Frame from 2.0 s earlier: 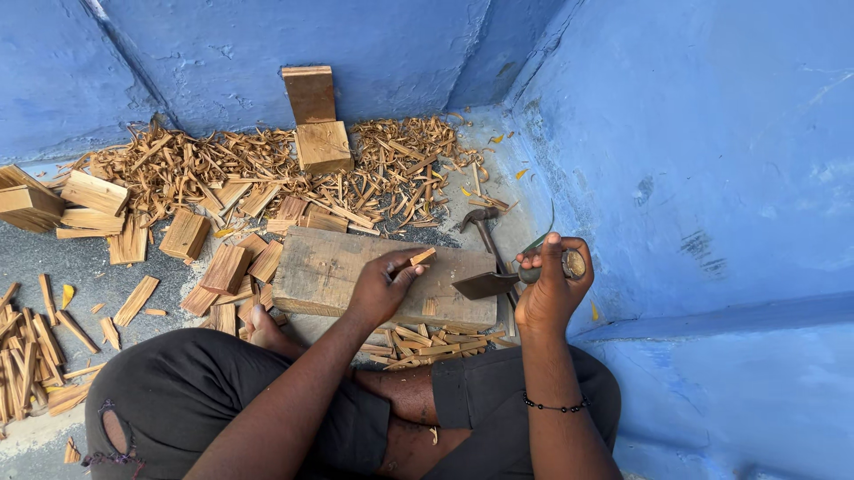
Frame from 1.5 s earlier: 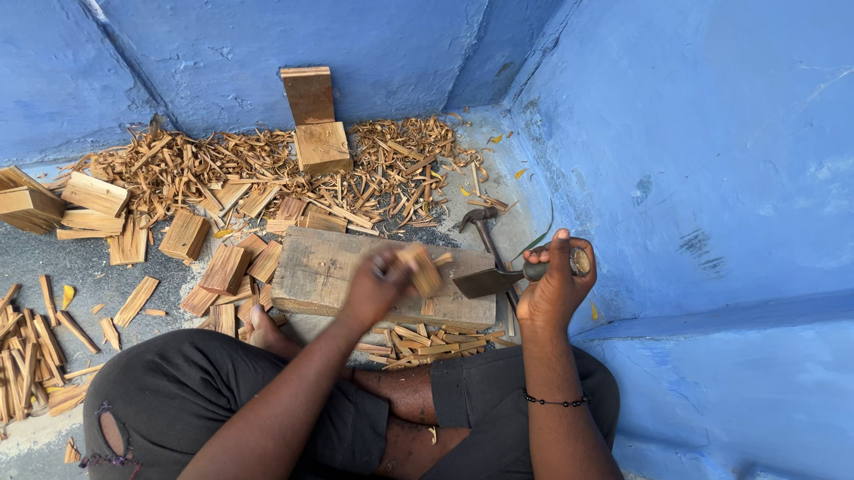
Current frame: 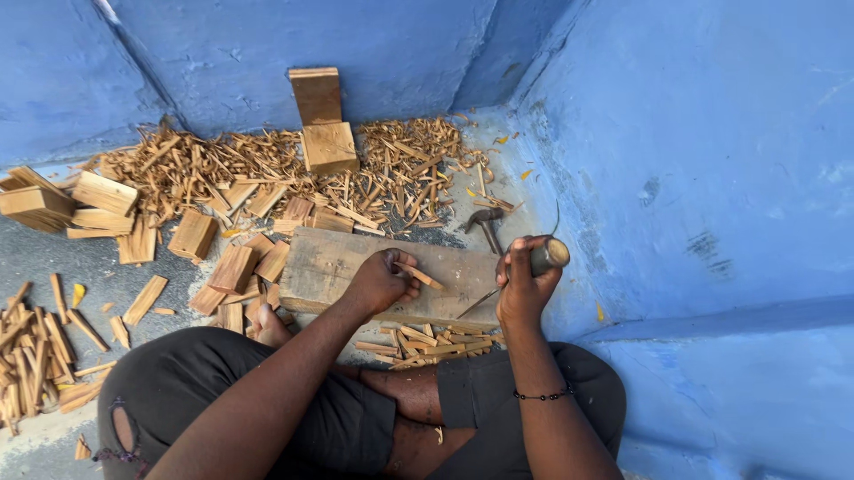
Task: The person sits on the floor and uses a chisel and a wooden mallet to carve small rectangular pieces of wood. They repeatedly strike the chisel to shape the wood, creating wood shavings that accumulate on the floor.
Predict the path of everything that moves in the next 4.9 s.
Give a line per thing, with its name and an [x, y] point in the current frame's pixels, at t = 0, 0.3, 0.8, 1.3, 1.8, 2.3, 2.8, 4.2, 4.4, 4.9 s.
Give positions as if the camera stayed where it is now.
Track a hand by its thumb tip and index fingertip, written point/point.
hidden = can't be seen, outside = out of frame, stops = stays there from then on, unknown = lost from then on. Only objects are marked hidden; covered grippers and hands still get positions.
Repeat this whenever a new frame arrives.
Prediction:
wide-bladed chisel with wooden handle: [515, 276] [524, 277] [517, 273] [516, 267] [492, 242] [502, 238] [501, 239] [520, 257] [496, 245] [471, 251]
small flat rectangular wood piece: [419, 276] [433, 296] [435, 301] [444, 282] [447, 285] [449, 285] [447, 286] [454, 273] [445, 279] [437, 274]
left hand: [410, 276]/[413, 268] [408, 295]/[403, 272] [418, 297]/[445, 281] [442, 294]/[445, 279] [438, 295]/[449, 277] [441, 292]/[450, 277] [441, 294]/[447, 280] [440, 282]/[449, 270] [439, 280]/[447, 270] [432, 279]/[439, 268]
right hand: [518, 243]/[526, 251] [529, 241]/[536, 250] [523, 240]/[527, 254] [512, 240]/[513, 248] [479, 212]/[481, 222] [488, 219]/[482, 226] [486, 219]/[479, 232] [508, 233]/[525, 240] [476, 216]/[490, 217] [450, 221]/[462, 232]

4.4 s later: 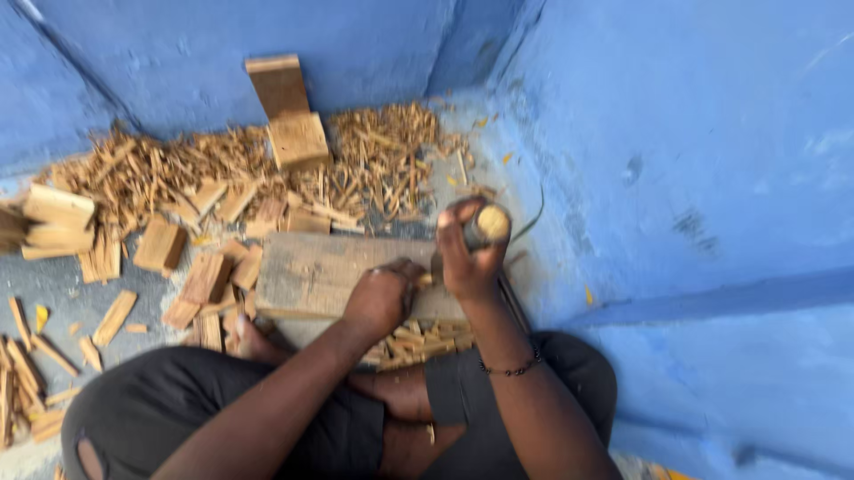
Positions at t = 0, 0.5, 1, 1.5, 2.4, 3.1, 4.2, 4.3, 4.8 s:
wide-bladed chisel with wooden handle: [467, 244] [446, 250] [465, 250] [465, 243] [479, 248] [459, 254] [465, 241] [463, 238] [455, 238]
right hand: [444, 215]/[458, 216] [421, 221]/[435, 232] [447, 219]/[462, 222] [439, 217]/[454, 221] [456, 222]/[471, 237] [432, 235]/[447, 235] [449, 212]/[463, 211] [443, 214]/[459, 212] [421, 213]/[435, 229]

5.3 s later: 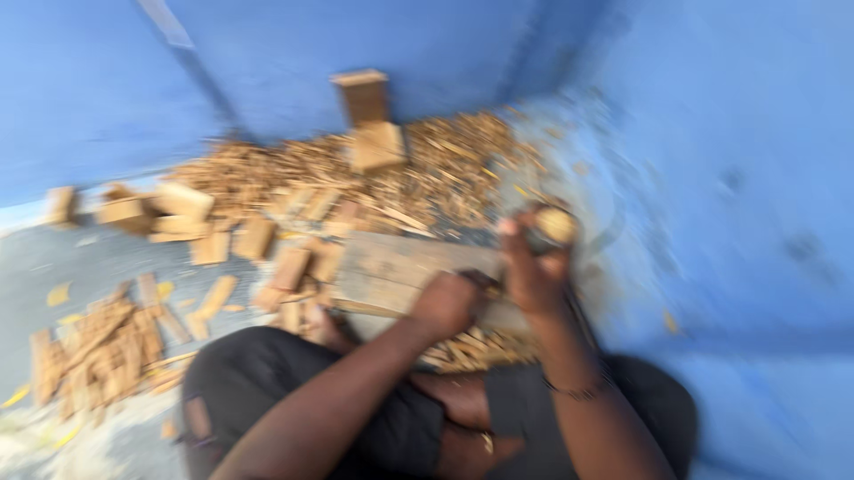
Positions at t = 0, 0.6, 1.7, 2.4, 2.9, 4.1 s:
wide-bladed chisel with wooden handle: [536, 249] [552, 275] [545, 272] [523, 262] [543, 249] [541, 260]
small flat rectangular wood piece: [491, 288] hidden [494, 289] [486, 290] [467, 261] [483, 287]
left hand: [479, 300]/[484, 287] [478, 299]/[488, 282] [474, 302]/[488, 287] [480, 296]/[482, 286] [473, 266]/[468, 260] [485, 296]/[484, 283]
right hand: [508, 226]/[526, 226] [530, 255]/[543, 258] [524, 251]/[533, 256] [499, 240]/[508, 249] [541, 223]/[543, 226] [516, 233]/[529, 249]

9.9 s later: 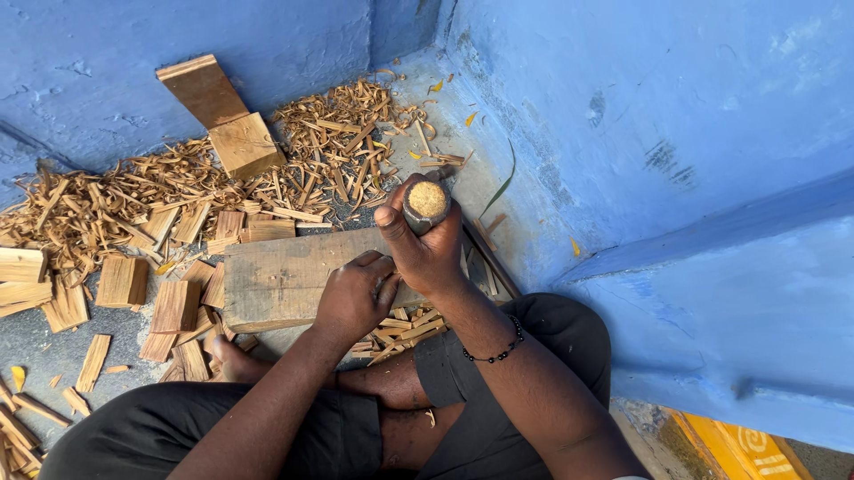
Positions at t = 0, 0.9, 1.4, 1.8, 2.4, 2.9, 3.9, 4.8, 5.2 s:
wide-bladed chisel with wooden handle: [418, 227] [424, 241] [432, 230] [416, 238] [416, 236] [406, 221] [406, 240] [408, 242] [417, 247]
right hand: [380, 212]/[395, 221] [388, 230]/[400, 232] [410, 202]/[425, 207] [387, 217]/[402, 224] [385, 218]/[401, 226] [364, 211]/[383, 217] [370, 229]/[392, 227] [370, 225]/[392, 223] [379, 223]/[399, 224]

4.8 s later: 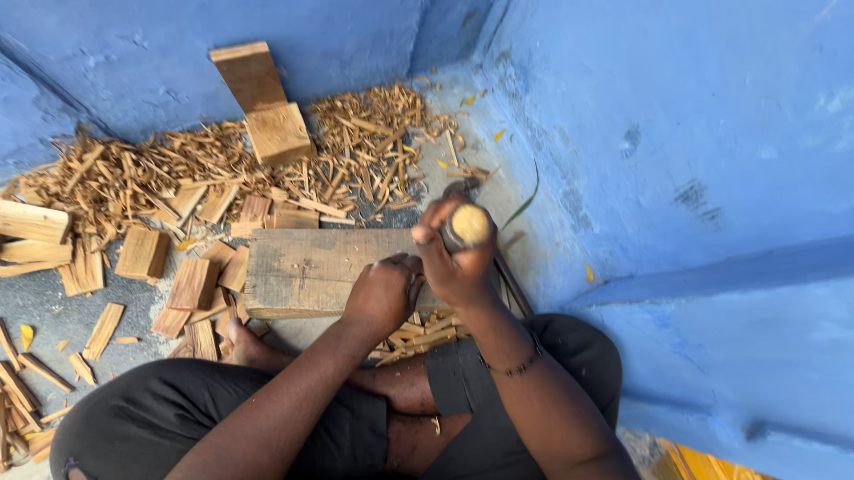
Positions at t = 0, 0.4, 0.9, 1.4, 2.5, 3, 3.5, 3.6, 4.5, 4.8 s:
right hand: [415, 223]/[435, 224] [422, 222]/[440, 225] [422, 217]/[439, 220] [430, 211]/[450, 218] [437, 216]/[453, 222] [430, 214]/[448, 215] [430, 216]/[442, 224] [432, 209]/[444, 220] [433, 219]/[446, 222] [431, 222]/[445, 226]

